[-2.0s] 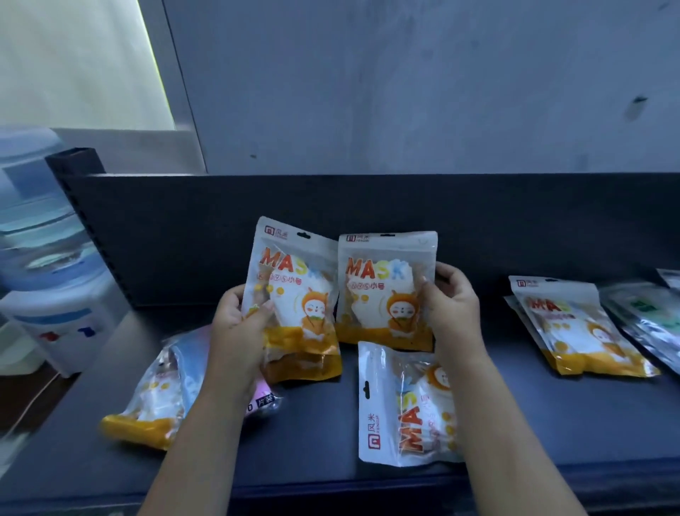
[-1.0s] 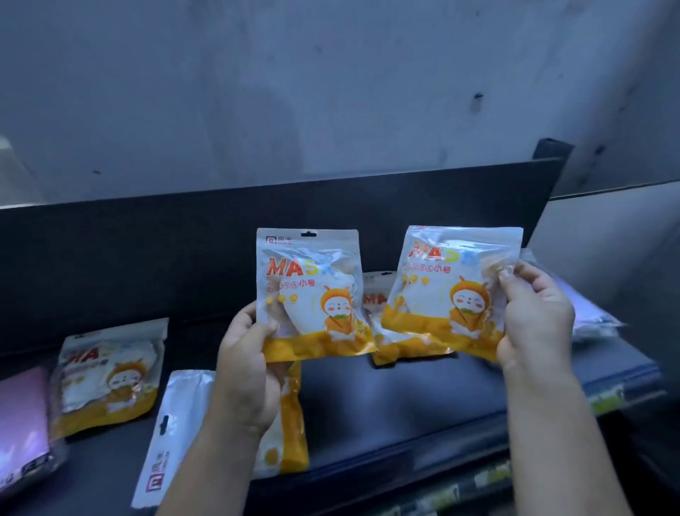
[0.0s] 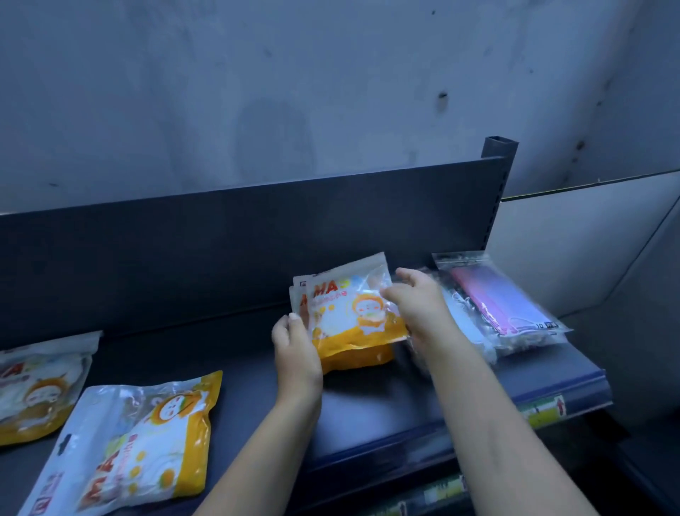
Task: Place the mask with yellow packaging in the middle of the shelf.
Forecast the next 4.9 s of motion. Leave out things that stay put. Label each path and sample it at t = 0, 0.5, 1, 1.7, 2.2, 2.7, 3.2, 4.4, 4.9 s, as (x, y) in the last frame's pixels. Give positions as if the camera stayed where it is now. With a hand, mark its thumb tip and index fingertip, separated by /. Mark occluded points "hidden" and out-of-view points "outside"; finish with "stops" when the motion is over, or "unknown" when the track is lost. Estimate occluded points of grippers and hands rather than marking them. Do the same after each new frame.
yellow mask packet: (353, 307) (337, 308) (354, 306) (354, 306) (354, 306) (354, 306) (354, 306) hidden hidden
yellow mask packet: (37, 388) (37, 388) (37, 388) (37, 388) (37, 388) (38, 388) (72, 378) (270, 303) (322, 299)
yellow mask packet: (133, 445) (133, 445) (133, 445) (133, 445) (133, 445) (115, 415) (159, 375) (354, 288) (385, 269)
left hand: (292, 315)/(293, 316) (341, 358)/(315, 306) (256, 338)/(228, 305) (39, 390)/(12, 370) outside (33, 394)/outside (61, 383)/(28, 342) (246, 313)/(247, 298) (301, 309)/(280, 289)
right hand: (381, 292)/(391, 275) (355, 304)/(359, 293) (273, 321)/(295, 283) (67, 425)/(119, 363) (49, 405)/(100, 393) (117, 350)/(106, 353) (183, 327)/(197, 326) (398, 283)/(380, 279) (420, 264)/(409, 269)

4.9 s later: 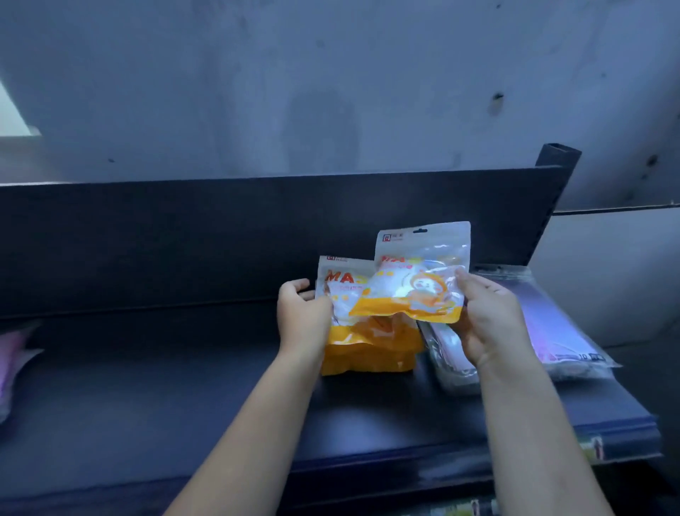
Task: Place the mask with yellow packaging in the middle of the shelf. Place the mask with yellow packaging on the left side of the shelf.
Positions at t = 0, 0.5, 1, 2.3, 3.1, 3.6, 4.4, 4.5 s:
yellow mask packet: (416, 275) (369, 282) (369, 284) (355, 290) hidden hidden hidden hidden
pink and blue mask packet: (8, 367) (8, 367) (8, 367) (8, 367) (8, 367) (5, 385) (31, 356) (29, 353)
left hand: (326, 304)/(307, 283) (325, 289)/(327, 283) (337, 288)/(327, 279) (195, 320)/(178, 290) outside outside outside outside
right hand: (455, 274)/(443, 277) (401, 271)/(407, 262) (406, 268)/(396, 266) (218, 311)/(240, 271) outside outside outside/(18, 370) outside/(11, 369)

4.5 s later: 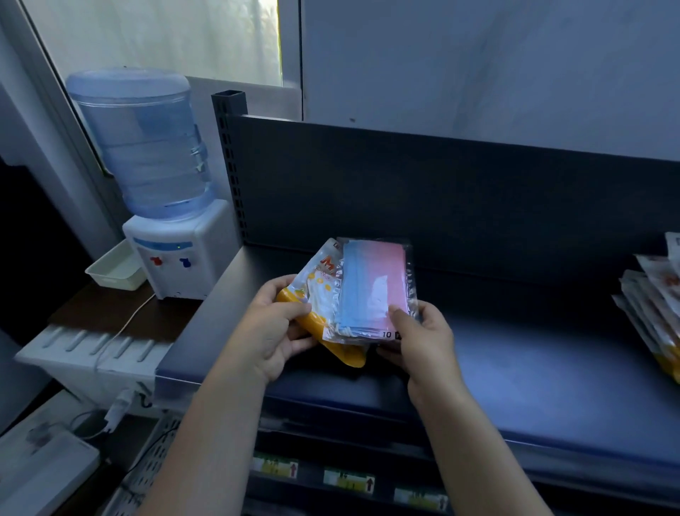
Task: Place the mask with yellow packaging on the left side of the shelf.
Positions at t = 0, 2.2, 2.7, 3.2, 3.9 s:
yellow mask packet: (317, 303) hidden hidden outside outside
pink and blue mask packet: (373, 289) outside outside outside outside
right hand: (394, 306)/(396, 301) outside outside outside outside

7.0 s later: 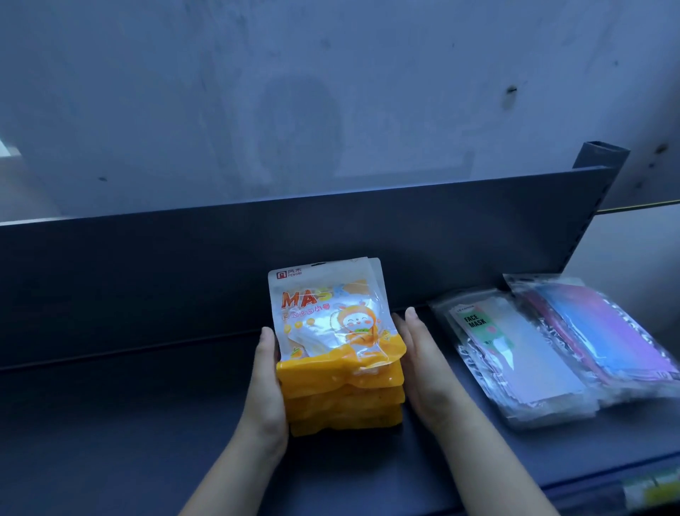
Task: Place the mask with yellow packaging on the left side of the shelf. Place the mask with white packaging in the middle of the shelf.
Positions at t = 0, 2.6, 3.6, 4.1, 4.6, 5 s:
stack of white mask packets: (512, 356) (512, 356) (512, 356) (512, 356) (495, 338) (472, 349)
left hand: (266, 326)/(317, 320) (269, 301)/(310, 300) (300, 292)/(278, 252) (516, 317)/(487, 276) (517, 371)/(512, 341) (489, 371)/(480, 345)
right hand: (408, 309)/(361, 319) (385, 287)/(345, 306) (375, 313)/(385, 269) (534, 325)/(528, 289) (527, 357)/(507, 333) (495, 362)/(483, 339)

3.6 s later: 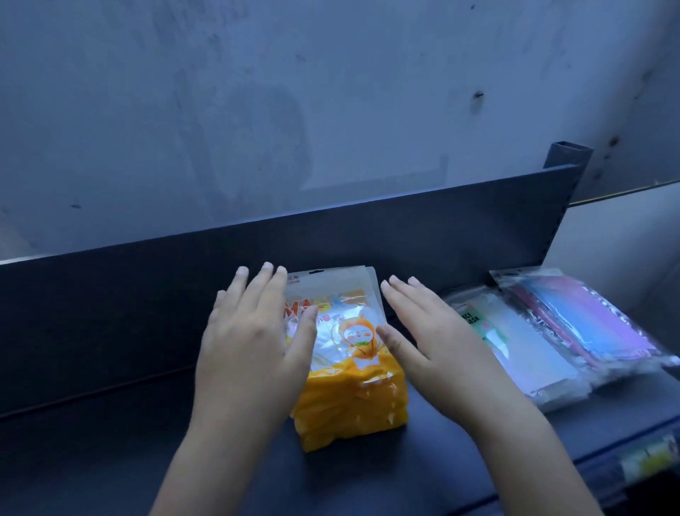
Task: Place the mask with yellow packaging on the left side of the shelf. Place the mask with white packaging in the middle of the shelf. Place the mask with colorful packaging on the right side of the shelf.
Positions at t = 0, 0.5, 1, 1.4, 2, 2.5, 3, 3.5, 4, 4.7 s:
stack of white mask packets: (515, 346) (515, 346) (507, 333) (485, 346) (476, 358) (482, 359) (481, 362) (480, 362) (498, 366) (498, 366)
left hand: (308, 311)/(279, 271) (514, 315)/(482, 278) (515, 363)/(506, 336) (489, 367)/(477, 342) (454, 358)/(411, 334) (491, 379)/(425, 336) (509, 419)/(441, 348) (503, 430)/(446, 361) (520, 374)/(465, 331) (573, 305)/(516, 284)
right hand: (382, 324)/(385, 279) (528, 320)/(518, 286) (522, 350)/(501, 327) (494, 357)/(479, 336) (498, 342)/(487, 319) (498, 380)/(495, 316) (512, 425)/(490, 334) (517, 421)/(490, 334) (535, 354)/(500, 321) (622, 302)/(623, 291)

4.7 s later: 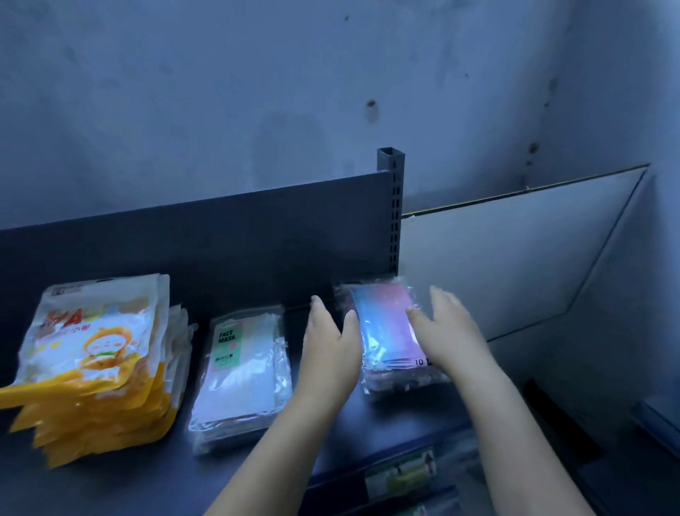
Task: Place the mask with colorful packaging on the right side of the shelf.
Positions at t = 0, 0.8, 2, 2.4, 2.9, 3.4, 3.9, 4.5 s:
pink and blue mask packet: (387, 325) (368, 333) (363, 334) (365, 335) (356, 330) stops
stack of pink and blue mask packets: (397, 378) (380, 387) (373, 388) (380, 388) (377, 382) stops
left hand: (351, 312)/(316, 291) (342, 344)/(311, 325) (329, 352)/(325, 331) (372, 401)/(359, 328) (373, 388)/(351, 329) (352, 395)/(349, 346) (324, 391)/(353, 352) (320, 418)/(350, 366)
right hand: (413, 309)/(432, 297) (384, 334)/(395, 303) (382, 345)/(397, 307) (387, 406)/(408, 315) (387, 403)/(385, 312) (402, 387)/(384, 328) (394, 384)/(384, 336) (399, 392)/(382, 332)

